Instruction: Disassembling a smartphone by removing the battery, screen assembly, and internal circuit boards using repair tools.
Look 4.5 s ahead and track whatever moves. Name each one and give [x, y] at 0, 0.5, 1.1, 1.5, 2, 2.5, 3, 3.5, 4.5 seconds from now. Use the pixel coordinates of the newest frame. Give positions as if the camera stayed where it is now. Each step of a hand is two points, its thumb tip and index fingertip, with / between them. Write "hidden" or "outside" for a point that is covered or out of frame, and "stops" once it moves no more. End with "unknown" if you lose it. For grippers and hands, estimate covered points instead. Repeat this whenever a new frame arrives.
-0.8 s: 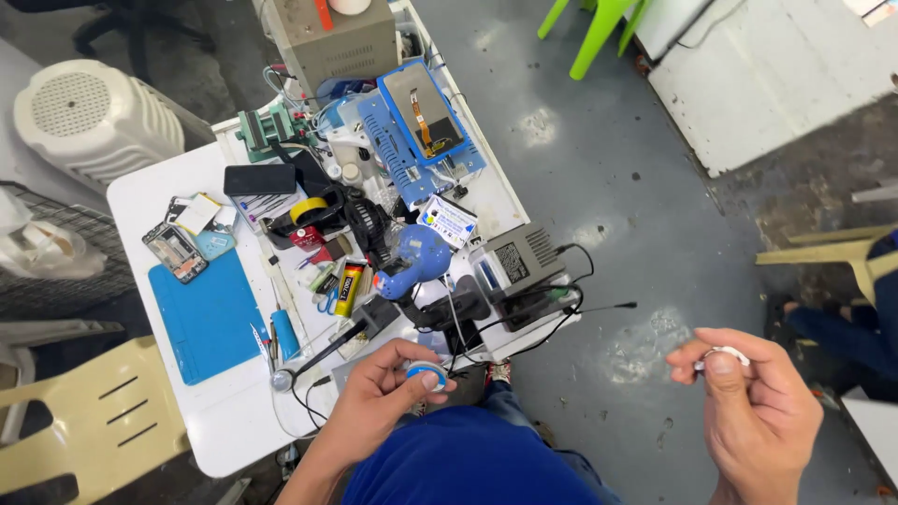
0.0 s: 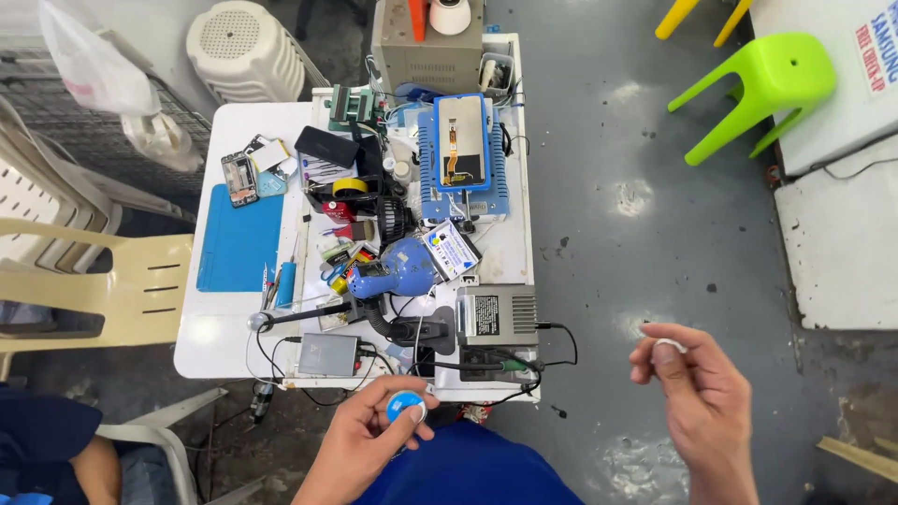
small blue wire spool: [406, 407] [380, 397] [354, 329] [316, 312] [318, 315] [322, 330] [416, 330] [420, 322] [424, 324]
crumpled white tissue: [669, 346] [615, 326] [592, 308] [576, 291] [559, 289] [556, 276] [516, 300] [515, 299] [507, 297]
left hand: [417, 407]/[426, 382] [403, 382]/[413, 369] [383, 322]/[392, 316] [344, 307]/[351, 303] [347, 310]/[353, 305] [355, 324]/[367, 315] [466, 332]/[469, 269] [467, 305]/[476, 313] [466, 305]/[472, 318]
right hand: [661, 347]/[643, 331] [609, 330]/[587, 318] [592, 310]/[573, 298] [567, 294]/[562, 288] [565, 288]/[551, 273] [547, 284]/[547, 277] [519, 309]/[509, 302] [518, 314]/[509, 301] [514, 305]/[505, 298]

